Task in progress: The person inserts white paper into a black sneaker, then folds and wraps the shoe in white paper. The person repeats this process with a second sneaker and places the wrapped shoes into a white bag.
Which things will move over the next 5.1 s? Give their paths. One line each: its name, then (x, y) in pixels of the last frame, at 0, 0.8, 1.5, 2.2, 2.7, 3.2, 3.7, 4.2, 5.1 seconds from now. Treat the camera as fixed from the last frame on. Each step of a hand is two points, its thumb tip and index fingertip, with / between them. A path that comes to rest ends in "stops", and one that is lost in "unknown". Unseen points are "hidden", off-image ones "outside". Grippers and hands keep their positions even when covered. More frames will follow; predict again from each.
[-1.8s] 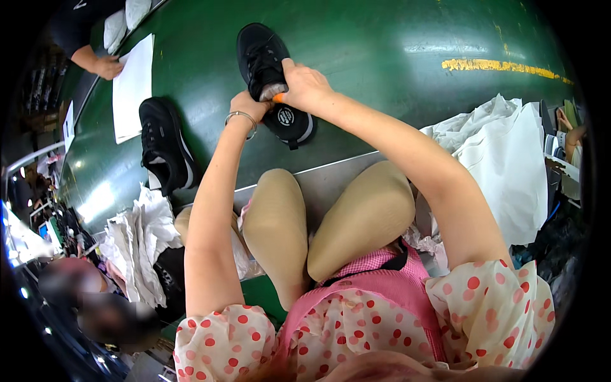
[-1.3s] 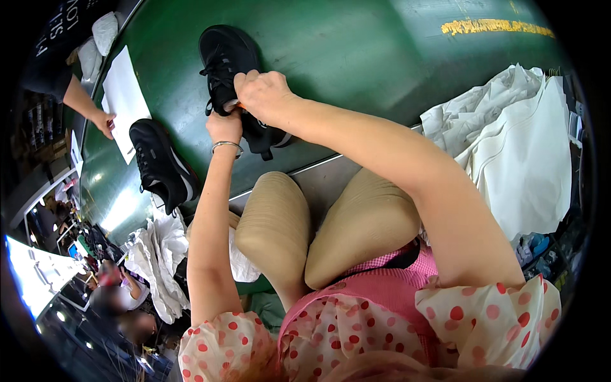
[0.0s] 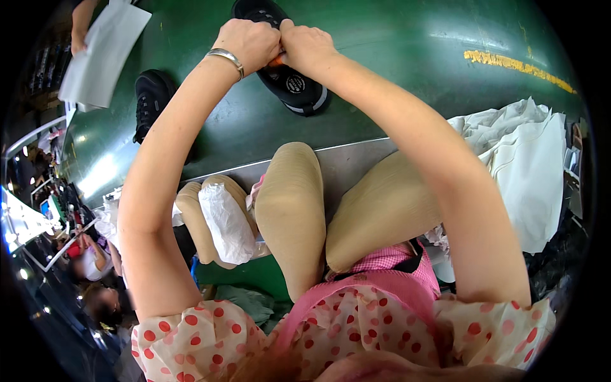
black sneaker: (279, 59) (248, 82) (248, 80) (288, 27) (288, 27) (267, 21) (563, 107) hidden (226, 60)
black sneaker with hang tag: (153, 100) (153, 100) (153, 100) (164, 109) (425, 17) (430, 35) (430, 35) (422, 32) (407, 27)
rolled white paper shoe stuffing: hidden hidden hidden hidden (412, 3) (432, 33) hidden hidden (401, 29)
crumpled white paper shoe stuffing: hidden (247, 80) (254, 77) (284, 35) (284, 35) (232, 19) hidden hidden (188, 69)
left hand: (273, 46)/(263, 42) (236, 71)/(228, 79) (256, 94)/(250, 101) (150, 97)/(154, 104) (435, 43)/(411, 17) (270, 23)/(235, 26) (392, 121)/(326, 27) (527, 189)/(461, 164) (204, 52)/(210, 69)
right hand: (277, 60)/(290, 36) (266, 81)/(279, 63) (270, 77)/(275, 65) (311, 71)/(325, 63) (451, 3)/(438, 6) (462, 27)/(461, 18) unknown

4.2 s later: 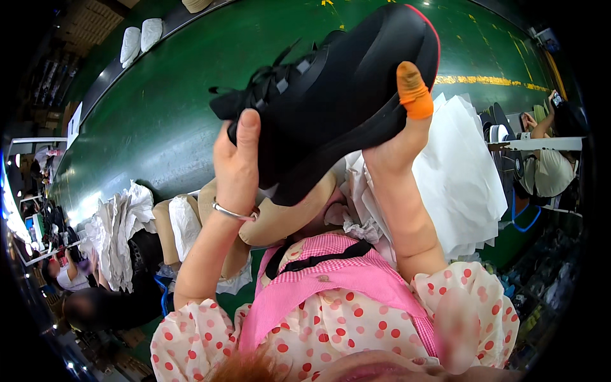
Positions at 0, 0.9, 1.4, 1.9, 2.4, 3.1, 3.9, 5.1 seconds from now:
black sneaker: (329, 103) (196, 113) (195, 107) stops
black sneaker with hang tag: (330, 80) (318, 79) (307, 84) (304, 90) (300, 100) (299, 100) (295, 104) (283, 52)
rolled white paper shoe stuffing: hidden (315, 83) (312, 96) (308, 100) (304, 105) (313, 114) (299, 107) (290, 58)
crumpled white paper shoe stuffing: hidden (173, 116) (179, 127) stops
left hand: (250, 109)/(259, 125) (184, 106)/(187, 118) (298, 104)/(301, 100) (312, 122)/(309, 118) (281, 87)/(271, 62) (283, 109)/(283, 93) (289, 80)/(289, 75) (290, 65)/(292, 64)
right hand: (402, 75)/(411, 42) (323, 82)/(337, 65) (319, 96)/(325, 73) (321, 104)/(326, 85) (311, 105)/(316, 81) (321, 103)/(312, 84) (307, 98)/(304, 89) (306, 61)/(313, 50)

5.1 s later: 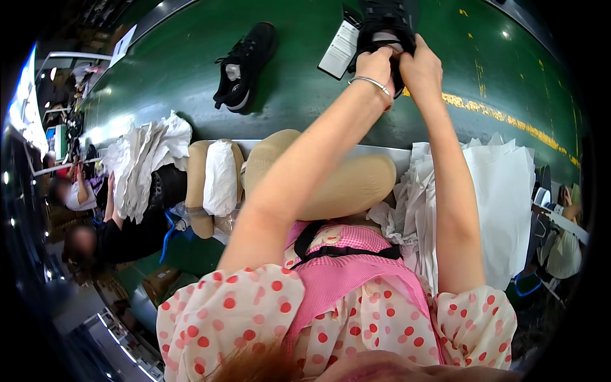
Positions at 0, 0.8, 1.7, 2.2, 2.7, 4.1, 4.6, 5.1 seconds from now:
black sneaker with hang tag: (387, 33) (424, 3) (471, 55) (446, 62) (436, 80) stops
rolled white paper shoe stuffing: (386, 41) (409, 33) (381, 147) (273, 49) (325, 60) (405, 176) (412, 195) hidden
white paper sheet: hidden hidden hidden hidden hidden (479, 206) (475, 219) (477, 233)
left hand: (390, 49)/(391, 48) (394, 12)/(416, 18) (301, 137)/(357, 140) (233, 114)/(230, 89) (275, 94)/(300, 95) (424, 131)/(428, 141) (420, 160)/(421, 154) (438, 157)/(443, 147)
right hand: (408, 52)/(416, 44) (436, 54)/(458, 23) (524, 94)/(509, 77) (466, 58)/(455, 54) (352, 16)/(351, 14) (455, 212)/(465, 205) (472, 208)/(471, 201) (436, 220)/(465, 199)

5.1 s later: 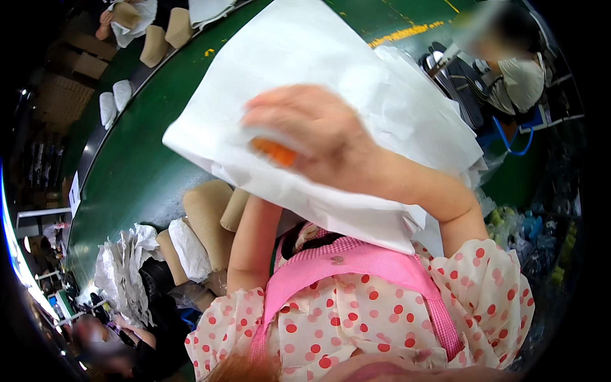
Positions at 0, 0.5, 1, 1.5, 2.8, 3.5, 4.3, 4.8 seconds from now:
white paper sheet: (301, 124) (249, 117) (276, 139) (298, 119) (274, 146) (281, 168) (311, 139) (298, 143)
left hand: (285, 115)/(291, 107) (266, 105)/(269, 97) (278, 74)/(282, 65) (209, 78)/(195, 50) (227, 90)/(228, 77) (163, 45)/(197, 51) (265, 97)/(280, 93) (247, 101)/(268, 88)
right hand: (264, 148)/(254, 115) (284, 92)/(287, 70) (269, 129)/(275, 92) (290, 105)/(301, 67) (253, 40)/(249, 69) (244, 37)/(252, 50) outside/(292, 28) (292, 2)/(282, 28)

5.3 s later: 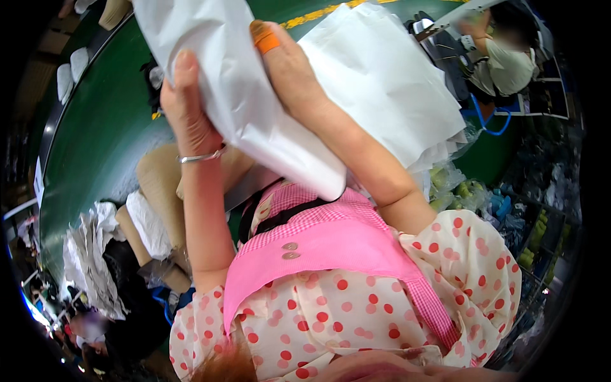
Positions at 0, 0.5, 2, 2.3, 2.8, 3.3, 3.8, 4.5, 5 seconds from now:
white paper sheet: (234, 81) (237, 85) (216, 93) (192, 90) (190, 87) (159, 74) (111, 82) (160, 82) (191, 60)
left hand: (186, 53)/(195, 40) (160, 68)/(183, 53) (138, 93)/(176, 51) (134, 91)/(151, 64) (135, 82)/(151, 60) (114, 79)/(129, 56) (84, 107)/(96, 69) (225, 118)/(206, 94) (206, 93)/(212, 76)
right hand: (258, 32)/(250, 31) (271, 21)/(273, 12) (232, 44)/(232, 67) (246, 63)/(232, 77) (264, 139)/(243, 74) (257, 79)/(258, 42) (235, 73)/(236, 58) (272, 53)/(247, 49) (272, 34)/(248, 32)

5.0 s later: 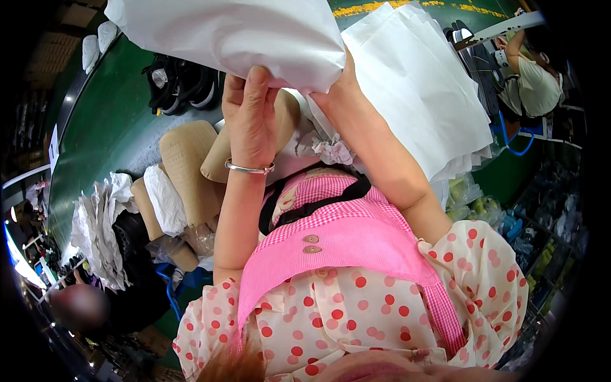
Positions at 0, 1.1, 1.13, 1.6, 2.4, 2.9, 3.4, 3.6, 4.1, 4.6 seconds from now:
black sneaker with hang tag: (200, 86) (200, 86) (200, 86) (200, 86) (200, 86) (200, 86) (200, 86) (200, 86) (200, 86) (159, 83)
white paper sheet: (234, 36) (238, 30) (247, 29) (254, 65) (271, 122) (274, 97) (237, 86) (236, 79) (240, 57) (247, 42)
left hand: (248, 70)/(255, 56) (287, 77)/(265, 66) (277, 78)/(251, 67) (307, 52)/(294, 30) (283, 75)/(265, 83) (210, 83)/(221, 86) (174, 50)/(190, 55) (165, 41)/(184, 40) (187, 21)/(210, 16) (162, 99)/(153, 72)
right hand: (320, 22)/(294, 17) (326, 23)/(305, 21) (330, 22)/(310, 21) (326, 24)/(315, 15) (301, 77)/(298, 74) (320, 50)/(314, 57) (298, 111)/(277, 48) (286, 100)/(276, 55) (248, 75)/(266, 47) (273, 47)/(285, 43)

